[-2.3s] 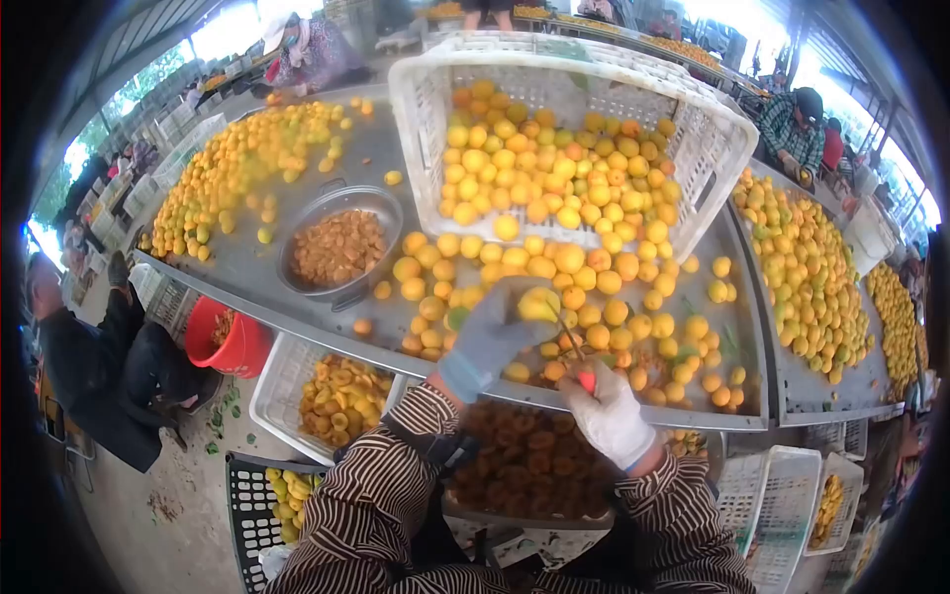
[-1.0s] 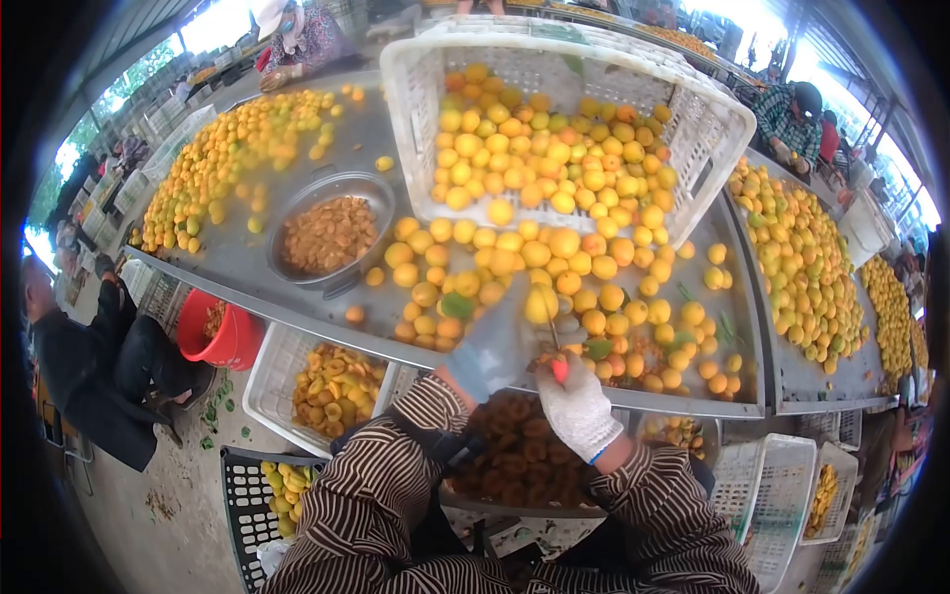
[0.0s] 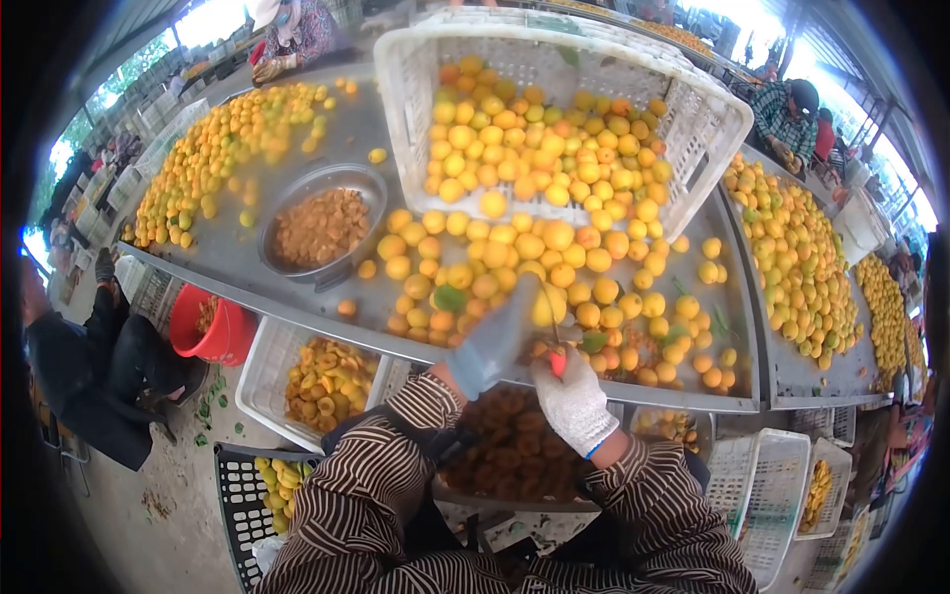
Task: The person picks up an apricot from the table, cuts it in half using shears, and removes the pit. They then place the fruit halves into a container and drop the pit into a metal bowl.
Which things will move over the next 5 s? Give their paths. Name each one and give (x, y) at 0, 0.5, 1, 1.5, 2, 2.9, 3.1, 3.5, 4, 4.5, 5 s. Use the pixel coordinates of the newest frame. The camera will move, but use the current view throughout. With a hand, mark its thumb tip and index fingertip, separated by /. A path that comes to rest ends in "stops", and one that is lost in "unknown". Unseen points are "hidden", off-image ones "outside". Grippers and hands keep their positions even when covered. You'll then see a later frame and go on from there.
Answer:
red-handled curved knife: (555, 337) (587, 335) (575, 318) (595, 313) (612, 295) (594, 311) (595, 311) (606, 300) (639, 288) (626, 290) (585, 309)
yellow apricot: (546, 306) (530, 299) (559, 326) (563, 326) (569, 323) (562, 326) (563, 327) (577, 319) (577, 309) (566, 309) (543, 315)
left hand: (527, 277)/(554, 308) (523, 276)/(542, 296) (565, 338)/(563, 301) (561, 322)/(564, 292) (558, 302)/(566, 275) (552, 325)/(557, 297) (556, 323)/(561, 294) (569, 324)/(569, 285) (537, 284)/(571, 289) (544, 296)/(562, 292) (532, 300)/(555, 298)
right hand: (538, 362)/(545, 352) (552, 348)/(563, 332) (548, 348)/(566, 311) (559, 337)/(562, 315) (590, 322)/(571, 307) (560, 342)/(555, 315) (566, 337)/(559, 315) (586, 318)/(571, 320) (640, 295)/(610, 329) (626, 300)/(601, 340) (555, 334)/(560, 314)

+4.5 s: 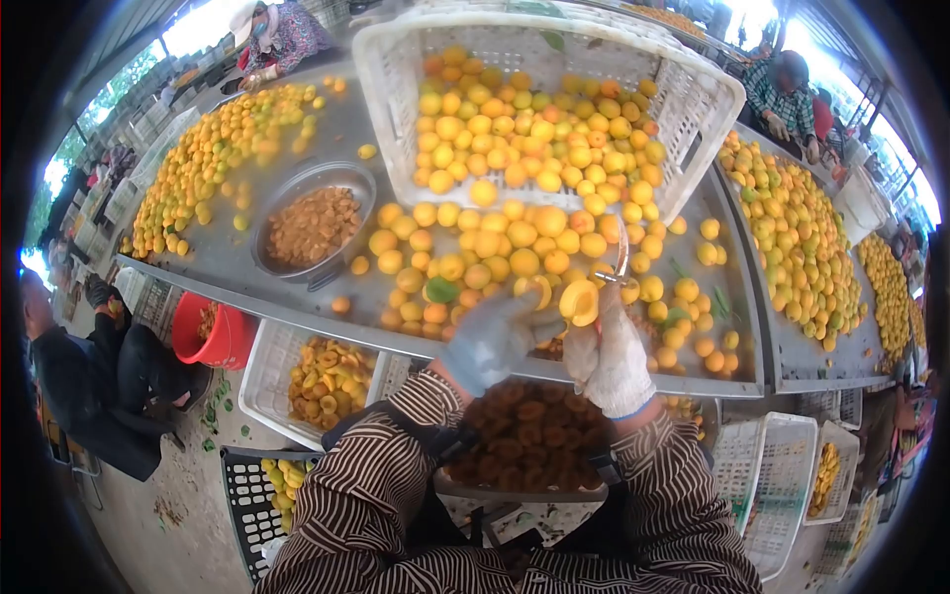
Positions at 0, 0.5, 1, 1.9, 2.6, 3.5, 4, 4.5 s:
red-handled curved knife: (617, 275) (576, 296) (674, 276) (692, 298) (665, 311) (568, 323) (550, 343) (562, 353)
yellow apricot: (557, 297) (534, 303) (558, 338) (573, 382) (558, 387) (543, 367) (529, 388) (341, 358)
left hand: (533, 284)/(553, 279) (522, 288)/(546, 286) (546, 303)/(572, 326) (573, 340)/(579, 354) (572, 345)/(581, 365) (541, 313)/(563, 330) (530, 324)/(523, 329) (341, 334)/(345, 329)
right hand: (618, 285)/(593, 327) (545, 323)/(551, 302) (657, 266)/(641, 289) (649, 288)/(642, 316) (616, 303)/(616, 328) (550, 339)/(562, 313) (540, 358)/(548, 338) (538, 369)/(555, 343)

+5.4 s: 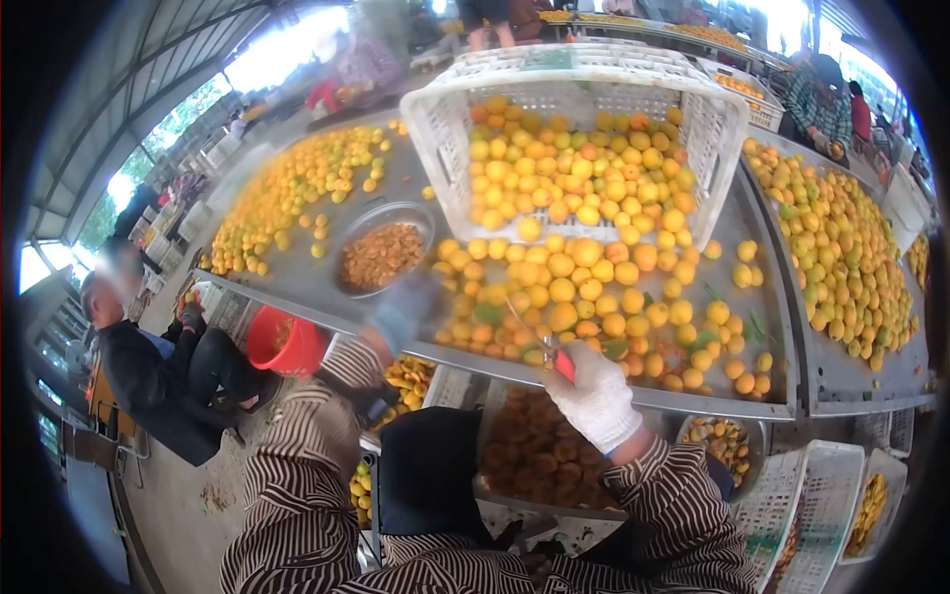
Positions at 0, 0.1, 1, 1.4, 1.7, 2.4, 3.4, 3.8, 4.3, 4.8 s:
red-handled curved knife: (545, 347) (548, 347) (722, 300) (716, 296) (664, 292) (607, 321) (573, 357) (575, 348) (592, 317) (574, 342)
orange apricot: hidden hidden hidden hidden (608, 287) (557, 329) (547, 347) (548, 345) (532, 311) (517, 305)
left hand: (439, 291)/(444, 282) (402, 261)/(400, 246) (628, 253)/(614, 239) (626, 248)/(617, 228) (606, 274)/(625, 279) (568, 351)/(571, 310) (565, 374)/(563, 331) (566, 374)/(561, 327) (529, 319)/(553, 298) (500, 298)/(542, 286)
right hand: (543, 372)/(558, 361) (551, 370)/(564, 358) (686, 297)/(681, 302) (681, 296)/(677, 299) (634, 308)/(637, 288) (594, 348)/(594, 341) (559, 367)/(573, 352) (551, 369)/(561, 356) (552, 362)/(549, 360) (565, 361)/(578, 348)

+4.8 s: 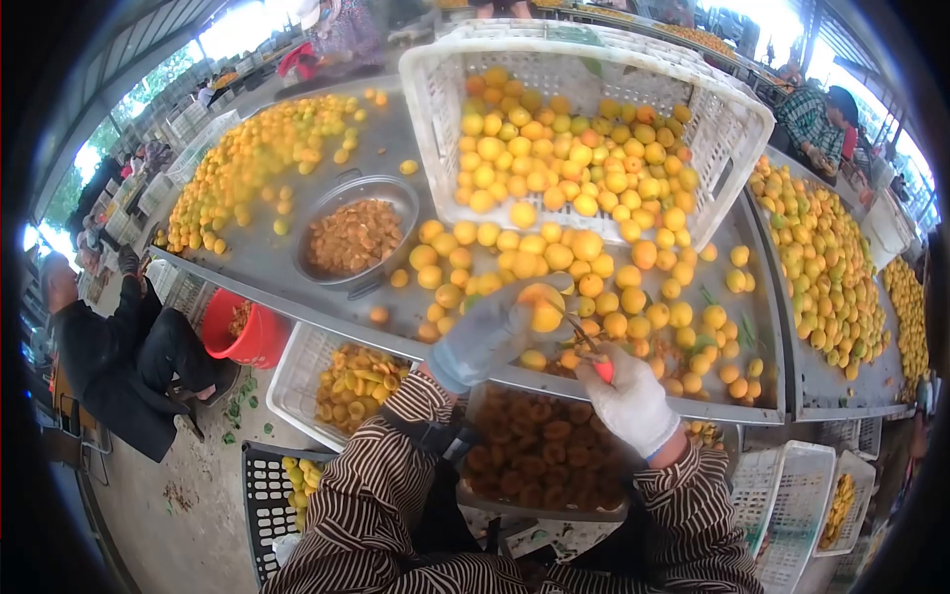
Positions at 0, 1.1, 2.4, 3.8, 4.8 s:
red-handled curved knife: (591, 347) (581, 349) (572, 349) (590, 344) (634, 296)
orange apricot: (540, 307) (542, 307) (551, 309) (567, 349) (607, 323)
left hand: (527, 301)/(564, 286) (533, 289)/(557, 282) (530, 289)/(576, 306) (564, 327)/(568, 324) (551, 305)/(564, 289)
right hand: (583, 369)/(593, 354) (578, 370)/(590, 366) (558, 370)/(566, 361) (557, 372)/(574, 328) (648, 306)/(603, 326)

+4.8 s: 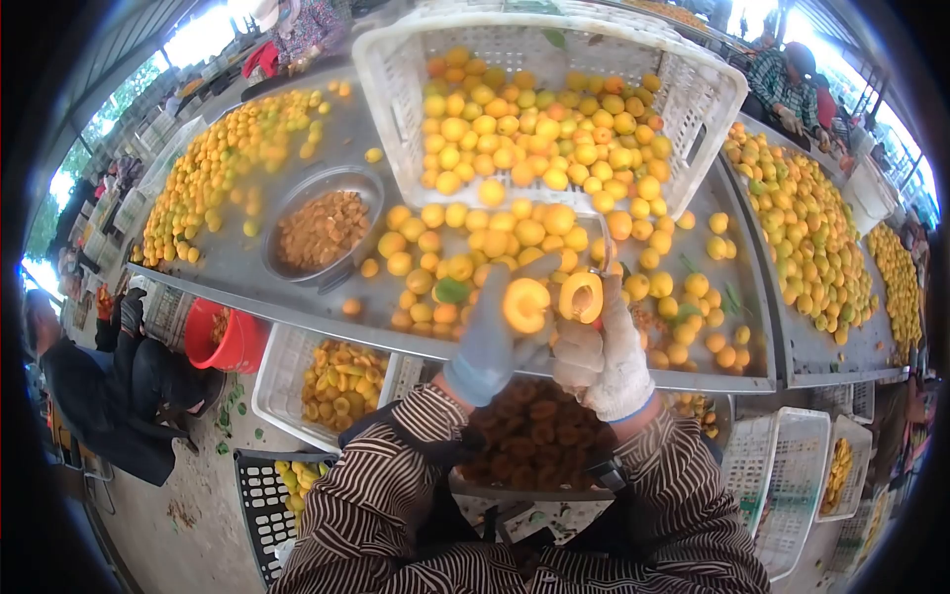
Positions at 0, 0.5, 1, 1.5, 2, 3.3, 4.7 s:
red-handled curved knife: (607, 267) (619, 278) (639, 276) (677, 283) (695, 285) (667, 280) (712, 289)
orange apricot: (580, 297) (583, 304) (605, 295) (639, 297) (659, 303) (635, 303) (596, 345)
pitless apricot half: (525, 304) (510, 302) (529, 324) (526, 419) hidden hidden hidden
left hand: (519, 282)/(533, 265) (480, 265)/(531, 285) (522, 333)/(537, 319) (529, 422)/(539, 410) unknown
right hand: (623, 277)/(576, 301) (619, 287)/(579, 318) (634, 284)/(614, 316) (666, 291)/(640, 312) (681, 295)/(658, 320) (657, 299)/(628, 318) (667, 273)/(658, 299)

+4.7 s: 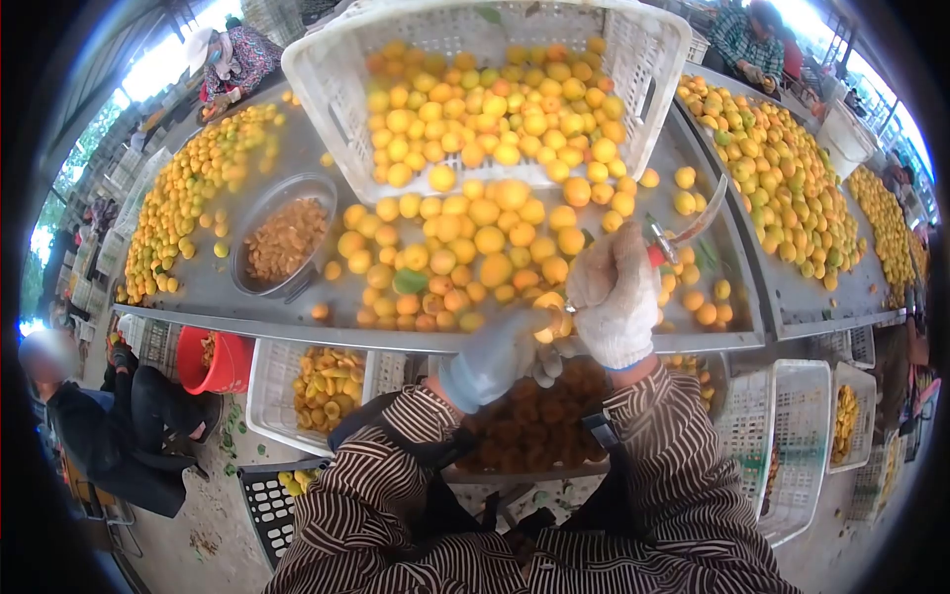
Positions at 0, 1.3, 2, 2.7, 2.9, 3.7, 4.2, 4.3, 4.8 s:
red-handled curved knife: (667, 244) (508, 280) (610, 230) (597, 234) (585, 235) (596, 231) (587, 230) (591, 231) (558, 253)
orange apricot: (551, 318) hidden (486, 276) (477, 271) (478, 272) (310, 282) hidden hidden hidden
left hand: (551, 311)/(567, 326) (510, 297)/(513, 269) (467, 262)/(509, 258) (454, 258)/(504, 258) (453, 260)/(508, 270) (294, 273)/(322, 279) (282, 351)/(296, 355) (291, 344)/(296, 346) (504, 293)/(518, 306)
right hand: (613, 233)/(607, 261) (501, 309)/(511, 273) (567, 253)/(563, 256) (560, 261)/(557, 264) (552, 263)/(550, 267) (568, 256)/(573, 279) (558, 266)/(554, 271) (560, 264)/(556, 272) (528, 294)/(520, 284)

